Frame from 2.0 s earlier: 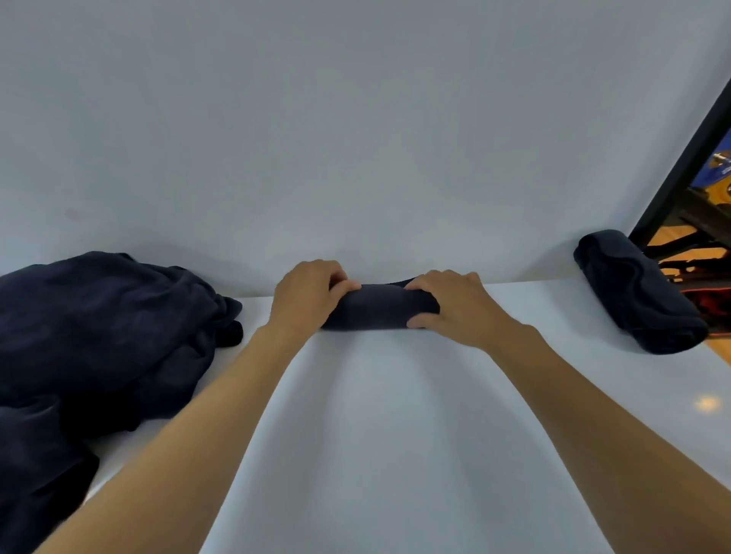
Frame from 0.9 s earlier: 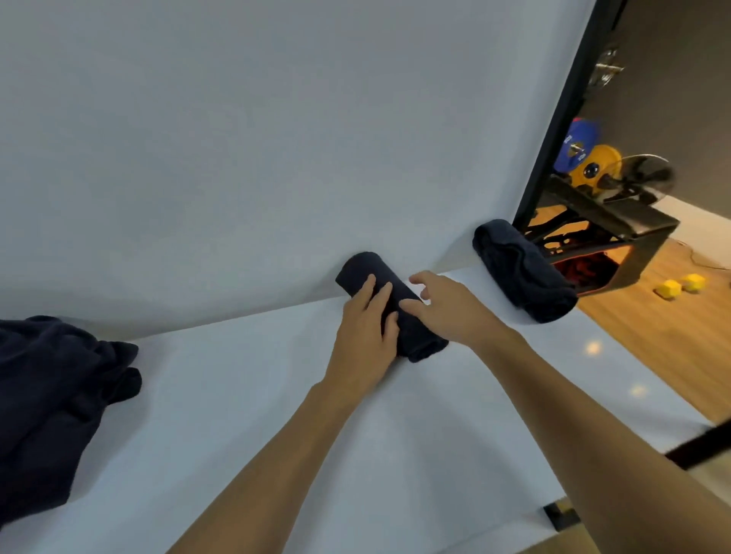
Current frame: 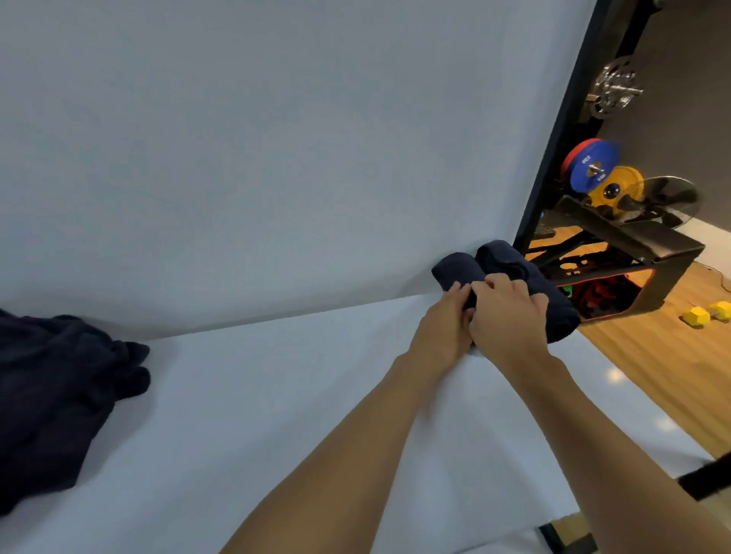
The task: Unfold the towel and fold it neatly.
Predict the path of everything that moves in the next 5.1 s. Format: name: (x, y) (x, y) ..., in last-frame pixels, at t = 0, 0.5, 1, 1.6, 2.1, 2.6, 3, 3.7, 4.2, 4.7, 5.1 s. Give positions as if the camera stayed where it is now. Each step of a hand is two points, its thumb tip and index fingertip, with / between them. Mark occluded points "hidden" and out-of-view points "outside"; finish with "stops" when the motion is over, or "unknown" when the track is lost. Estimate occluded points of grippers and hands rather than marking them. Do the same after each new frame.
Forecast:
navy towel: (466, 286) hidden hidden hidden (471, 302) stops
navy towel: (51, 383) (51, 383) outside outside (141, 184) (200, 240) (166, 110) outside outside (205, 185) (298, 499)
left hand: (472, 311)/(471, 284) (148, 376)/(146, 360) outside outside outside outside outside unknown
right hand: (477, 303)/(477, 288) (175, 387)/(161, 362) outside outside outside (111, 5)/outside (347, 71)/(342, 93) unknown

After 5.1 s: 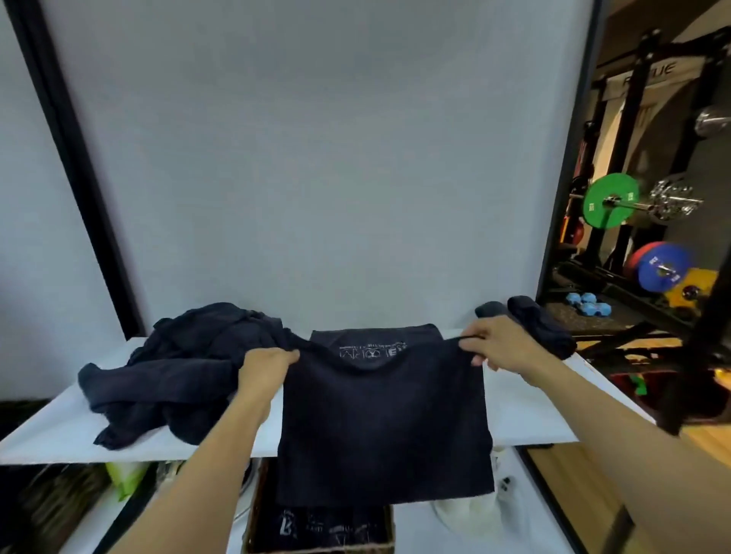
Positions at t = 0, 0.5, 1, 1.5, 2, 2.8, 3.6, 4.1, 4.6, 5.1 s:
navy towel: (385, 417) (385, 373) (382, 397) (385, 374) (379, 382) (384, 385) (376, 368) (370, 360) (394, 376) (377, 377)
left hand: (299, 353)/(294, 366) (312, 300)/(312, 307) (321, 322)/(314, 323) (315, 372)/(300, 389) (300, 420)/(285, 432) (287, 383)/(289, 370) (308, 336)/(308, 336) (352, 372)/(346, 346) (342, 335)/(349, 329) (362, 459)/(370, 423)
right hand: (466, 346)/(463, 350) (444, 294)/(442, 297) (432, 317)/(430, 315) (456, 374)/(463, 383) (471, 416)/(476, 413) (486, 366)/(487, 381) (432, 327)/(435, 329) (393, 336)/(398, 334) (422, 373)/(435, 376) (396, 409)/(398, 391)

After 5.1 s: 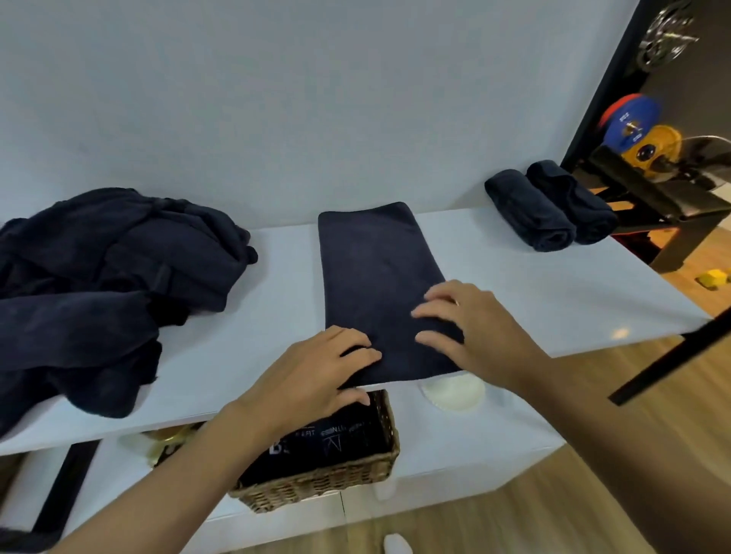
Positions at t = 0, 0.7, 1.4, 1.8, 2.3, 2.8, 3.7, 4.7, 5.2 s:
navy towel: (380, 291) (406, 310) (413, 271) (414, 265) (400, 240) (389, 218) (379, 176) (381, 161) (366, 148)
left hand: (369, 401)/(375, 353) (334, 341)/(344, 333) (327, 304)/(339, 305) (343, 324)/(344, 322) (334, 291)/(338, 294) (347, 301)/(346, 278) (348, 251)/(338, 245) (335, 200)/(329, 206) (341, 219)/(338, 208)
right hand: (414, 337)/(411, 309) (447, 333)/(430, 319) (451, 314)/(430, 305) (429, 325)/(422, 317) (425, 290)/(418, 283) (421, 271)/(417, 269) (402, 228)/(401, 229) (379, 217)/(384, 208) (379, 213)/(377, 187)

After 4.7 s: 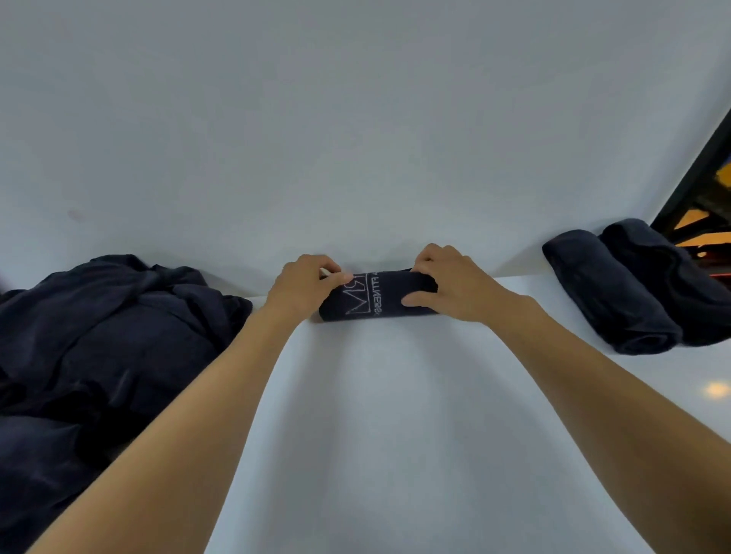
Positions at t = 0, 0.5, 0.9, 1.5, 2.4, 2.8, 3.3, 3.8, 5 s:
navy towel: (377, 295) (376, 283) (419, 294) (545, 285) (528, 300) stops
navy towel: hidden hidden hidden hidden (86, 333) (81, 339) (163, 203) (177, 139) outside
left hand: (349, 273)/(343, 277) (356, 295)/(353, 280) (392, 268)/(366, 253) (534, 272)/(522, 276) (240, 317)/(225, 304) (200, 326)/(200, 326) (78, 9)/(107, 12) outside/(63, 5) unknown
right hand: (401, 297)/(410, 280) (402, 291)/(402, 255) (433, 301)/(453, 294) (561, 284)/(588, 280) (252, 337)/(251, 323) (222, 329)/(209, 340) (136, 53)/(130, 45) outside/(278, 4) unknown

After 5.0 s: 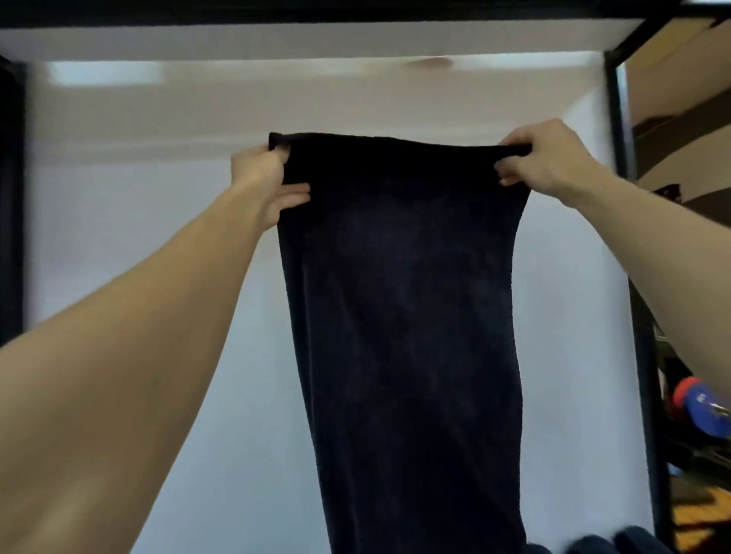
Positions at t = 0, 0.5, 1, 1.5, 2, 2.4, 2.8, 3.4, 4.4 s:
navy towel: (409, 354) (431, 487) outside outside outside outside outside outside outside

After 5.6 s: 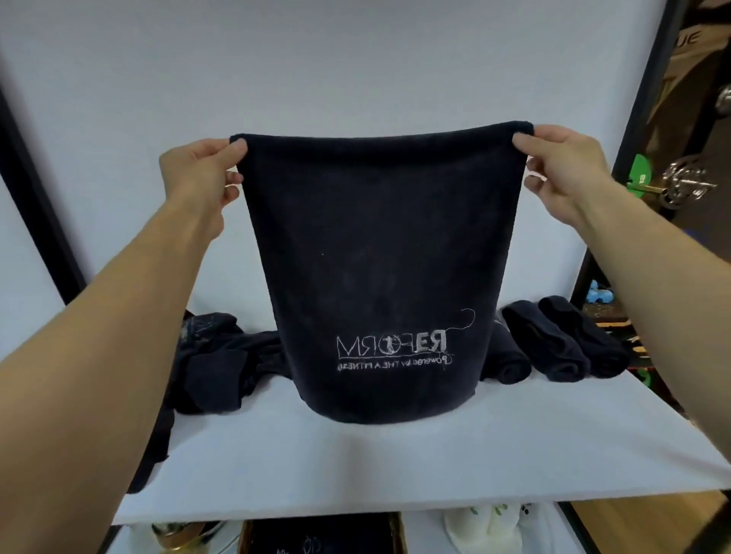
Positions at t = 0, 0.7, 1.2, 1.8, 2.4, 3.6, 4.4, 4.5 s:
navy towel: (383, 274) (398, 264) (398, 394) (386, 383) (384, 378) (371, 443) (360, 432) (359, 432)
left hand: (248, 144)/(241, 148) (251, 221)/(251, 214) (273, 359)/(273, 352) (304, 341)/(304, 328) (351, 419)/(358, 390) (290, 497)/(328, 473) (314, 455)/(297, 490) (315, 452)/(308, 472)
right hand: (512, 142)/(514, 133) (544, 225)/(543, 221) (504, 353)/(502, 347) (460, 331)/(457, 322) (412, 347)/(423, 341) (434, 481)/(427, 442) (420, 448)/(456, 468) (424, 435)/(435, 436)

